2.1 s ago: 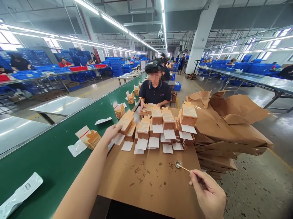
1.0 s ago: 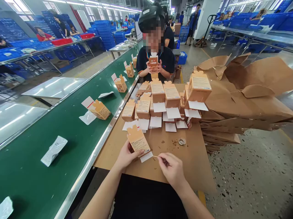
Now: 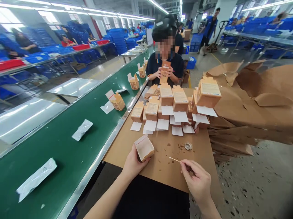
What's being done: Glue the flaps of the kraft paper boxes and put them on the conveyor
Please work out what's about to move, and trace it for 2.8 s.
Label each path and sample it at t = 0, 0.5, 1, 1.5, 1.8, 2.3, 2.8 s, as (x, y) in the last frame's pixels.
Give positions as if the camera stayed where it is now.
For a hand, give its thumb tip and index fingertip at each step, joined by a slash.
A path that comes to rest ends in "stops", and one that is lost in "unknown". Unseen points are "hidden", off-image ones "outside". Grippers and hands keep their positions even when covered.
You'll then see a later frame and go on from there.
cotton swab with wooden stick: (175, 160) (180, 157) (189, 154) (201, 156) (195, 150) (179, 153) (162, 162)
kraft paper box: (144, 148) (77, 141) (91, 127) stops
kraft paper box: (138, 112) (138, 112) (138, 112) (128, 105) (141, 143) (145, 144) (145, 146)
left hand: (146, 157)/(139, 144) (94, 145)/(77, 145) unknown
right hand: (183, 162)/(180, 167) (187, 161)/(187, 163) (198, 159)/(197, 161) (212, 162)/(208, 164) (201, 151)/(196, 154) (185, 155)/(181, 157) (168, 162)/(165, 168)

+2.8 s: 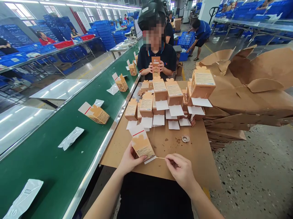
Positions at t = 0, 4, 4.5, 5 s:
cotton swab with wooden stick: (161, 158) hidden hidden (197, 145)
kraft paper box: (142, 145) (118, 81) stops

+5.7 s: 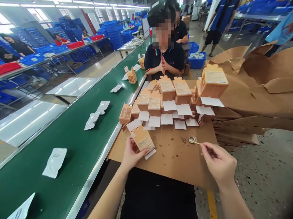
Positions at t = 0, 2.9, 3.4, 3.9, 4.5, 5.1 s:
cotton swab with wooden stick: (197, 143) (192, 155) (194, 152) (198, 142) (170, 158) (167, 155)
kraft paper box: (143, 140) (119, 97) stops
kraft paper box: (125, 114) (122, 117) (138, 138) (144, 140) (152, 142) (153, 142)
left hand: (147, 150)/(137, 139) (123, 116)/(120, 118) (127, 130)/(124, 130) unknown
right hand: (200, 145)/(197, 147) (198, 158)/(198, 161) (203, 153)/(201, 157) (203, 141)/(201, 145) (178, 159)/(175, 164) (172, 156)/(168, 161)

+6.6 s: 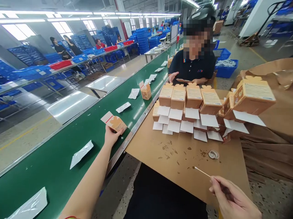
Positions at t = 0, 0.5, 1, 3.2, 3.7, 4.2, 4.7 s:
cotton swab with wooden stick: (203, 172) (219, 167) (228, 158) (197, 165) (212, 160) (223, 157) (208, 158)
kraft paper box: (116, 124) (157, 90) stops
kraft paper box: hidden (151, 87) (143, 98) (115, 127) (123, 117) stops
kraft paper box: hidden hidden hidden hidden hidden (152, 107) (175, 130)
left hand: (125, 129)/(113, 123) (153, 88)/(153, 96) (146, 102)/(145, 97) (124, 133)/(111, 128) (161, 89)/(158, 94) (146, 113)/(145, 107) (160, 142)/(155, 136)
right hand: (212, 179)/(212, 182) (231, 175)/(228, 178) (241, 163)/(233, 166) (205, 171)/(204, 174) (222, 168)/(219, 171) (237, 164)/(230, 166) (214, 162)/(210, 164)

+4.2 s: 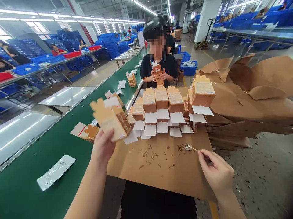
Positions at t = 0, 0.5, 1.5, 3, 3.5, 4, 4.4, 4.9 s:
cotton swab with wooden stick: (193, 148) (182, 154) (166, 171) hidden hidden (197, 152) (193, 149) (152, 164)
kraft paper box: (112, 120) (126, 144) (130, 152) (59, 142) stops
kraft paper box: hidden hidden hidden hidden hidden (114, 110) (137, 146) (137, 144)
left hand: (114, 126)/(115, 118) (136, 152)/(133, 146) (147, 168)/(141, 158) (90, 155)/(68, 156) (117, 96)/(115, 101) (114, 119)/(116, 116) (139, 155)/(136, 148) (141, 154)/(137, 147)
right hand: (202, 152)/(198, 156) (186, 156)/(184, 159) (174, 172)/(172, 178) unknown

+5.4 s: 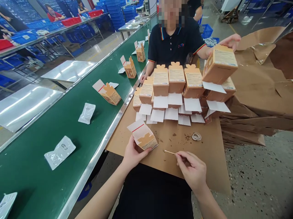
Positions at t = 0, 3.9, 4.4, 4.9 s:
cotton swab with wooden stick: (170, 152) hidden (205, 139) (172, 146)
kraft paper box: (145, 137) (134, 61) stops
kraft paper box: hidden hidden (91, 110) (142, 129)

